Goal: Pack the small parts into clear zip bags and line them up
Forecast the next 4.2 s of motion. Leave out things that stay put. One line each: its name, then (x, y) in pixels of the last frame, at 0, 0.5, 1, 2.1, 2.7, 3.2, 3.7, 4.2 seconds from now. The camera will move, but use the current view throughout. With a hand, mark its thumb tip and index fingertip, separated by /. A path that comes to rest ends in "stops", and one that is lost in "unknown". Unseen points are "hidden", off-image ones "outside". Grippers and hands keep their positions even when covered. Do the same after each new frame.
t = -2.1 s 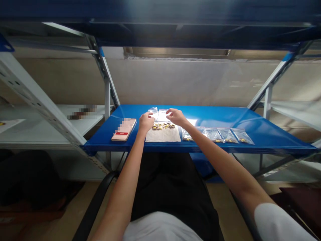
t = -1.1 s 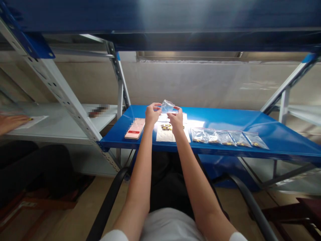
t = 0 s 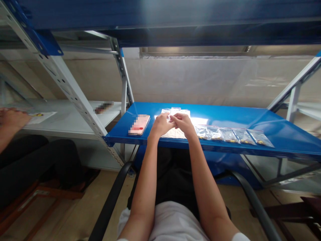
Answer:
small brass part: hidden hidden hidden (183, 124) (179, 117) (179, 118) hidden hidden
right hand: (169, 116)/(170, 120) (171, 113)/(172, 122) (179, 117)/(178, 119) (185, 126)/(183, 126) (181, 117)/(179, 119) (181, 119)/(178, 120) (185, 126)/(183, 126) (185, 126)/(183, 127)

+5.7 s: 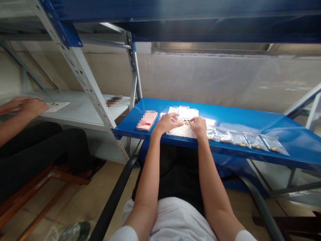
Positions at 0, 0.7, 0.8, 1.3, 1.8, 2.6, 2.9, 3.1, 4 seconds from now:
small brass part: (190, 121) (185, 118) (183, 117) hidden hidden hidden hidden hidden hidden
small brass part: hidden hidden hidden hidden hidden hidden hidden (191, 121) (181, 116)
right hand: (192, 122)/(190, 122) (187, 118)/(184, 118) (185, 118)/(183, 120) (188, 121)/(186, 121) (188, 120)/(186, 122) (191, 115)/(188, 115) (194, 120)/(192, 119) (191, 120)/(189, 119) (182, 116)/(182, 119)

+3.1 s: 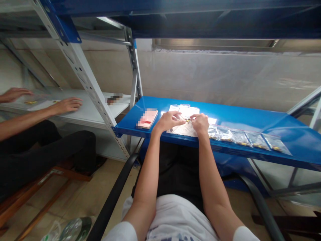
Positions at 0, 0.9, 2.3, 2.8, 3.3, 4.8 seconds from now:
small brass part: (192, 120) (182, 114) hidden hidden hidden hidden
small brass part: hidden hidden (187, 119) (186, 111) (182, 115) hidden
left hand: (186, 123)/(182, 115) (186, 122)/(184, 116) (185, 122)/(181, 114) (186, 123)/(182, 115) (186, 123)/(184, 115) (179, 116)/(178, 118)
right hand: (192, 118)/(190, 118) (183, 114)/(182, 117) (188, 120)/(186, 120) (186, 111)/(185, 113) (179, 114)/(182, 119) (188, 112)/(188, 109)

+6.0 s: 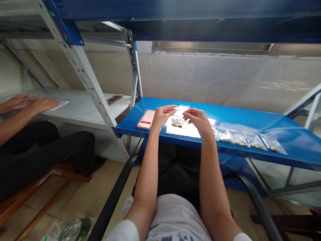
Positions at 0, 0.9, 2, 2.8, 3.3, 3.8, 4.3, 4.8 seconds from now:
small clear zip bag: (178, 118) (180, 119) (181, 120) (208, 111) (214, 117) (213, 117) (208, 118) (208, 118)
left hand: (177, 111)/(177, 107) (178, 112)/(178, 107) (181, 110)/(182, 108) (200, 106)/(203, 101) (204, 118)/(207, 117) (207, 121)/(205, 119) (197, 118)/(194, 113) (197, 115)/(195, 115)
right hand: (182, 113)/(183, 116) (182, 113)/(182, 115) (183, 115)/(184, 115) (207, 114)/(208, 115) (210, 122)/(211, 117) (210, 122)/(208, 119) (195, 111)/(195, 108) (198, 109)/(197, 108)

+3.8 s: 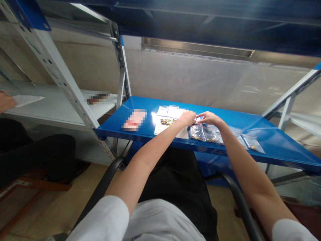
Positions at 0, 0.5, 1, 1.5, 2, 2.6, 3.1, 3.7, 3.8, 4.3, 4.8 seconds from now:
small clear zip bag: (184, 112) (184, 112) (184, 111) (183, 100) (169, 115) (167, 118) (167, 121) (166, 121) (167, 121) (167, 122) (164, 121)
small brass part: hidden hidden hidden hidden hidden hidden (182, 124) (182, 125) (182, 123) (172, 120) hidden
left hand: (196, 122)/(194, 121) (186, 119)/(184, 115) (186, 117)/(184, 117) (189, 107)/(184, 92) (181, 120)/(173, 108) (177, 122)/(171, 112) (175, 125)/(171, 118) (175, 127)/(172, 119) (176, 127)/(173, 120) (178, 127)/(176, 123) (178, 123)/(173, 121)
right hand: (198, 123)/(197, 120) (185, 112)/(185, 109) (187, 111)/(187, 110) (187, 101)/(188, 102) (174, 114)/(175, 117) (173, 114)/(174, 120) (185, 126)/(182, 125) (184, 125)/(182, 126) (183, 124)/(182, 124) (175, 121)/(173, 122) (187, 122)/(185, 123)

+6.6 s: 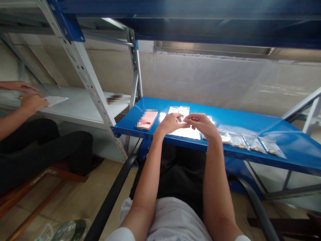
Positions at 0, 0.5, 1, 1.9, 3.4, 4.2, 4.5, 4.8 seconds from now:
small clear zip bag: (182, 120) (175, 116) (172, 116) (175, 119) stops
small brass part: hidden hidden (180, 123) (183, 117) hidden hidden hidden hidden
small brass part: hidden hidden hidden hidden (182, 123) (180, 118) (178, 117) hidden
left hand: (190, 125)/(185, 119) (182, 118)/(176, 116) (178, 117)/(174, 115) (182, 124)/(177, 116) stops
right hand: (184, 119)/(184, 123) (181, 113)/(181, 116) (181, 123)/(178, 124) (186, 117)/(183, 116) (183, 123)/(181, 125) (179, 117)/(179, 120) (179, 117)/(179, 120) (183, 116)/(183, 119)

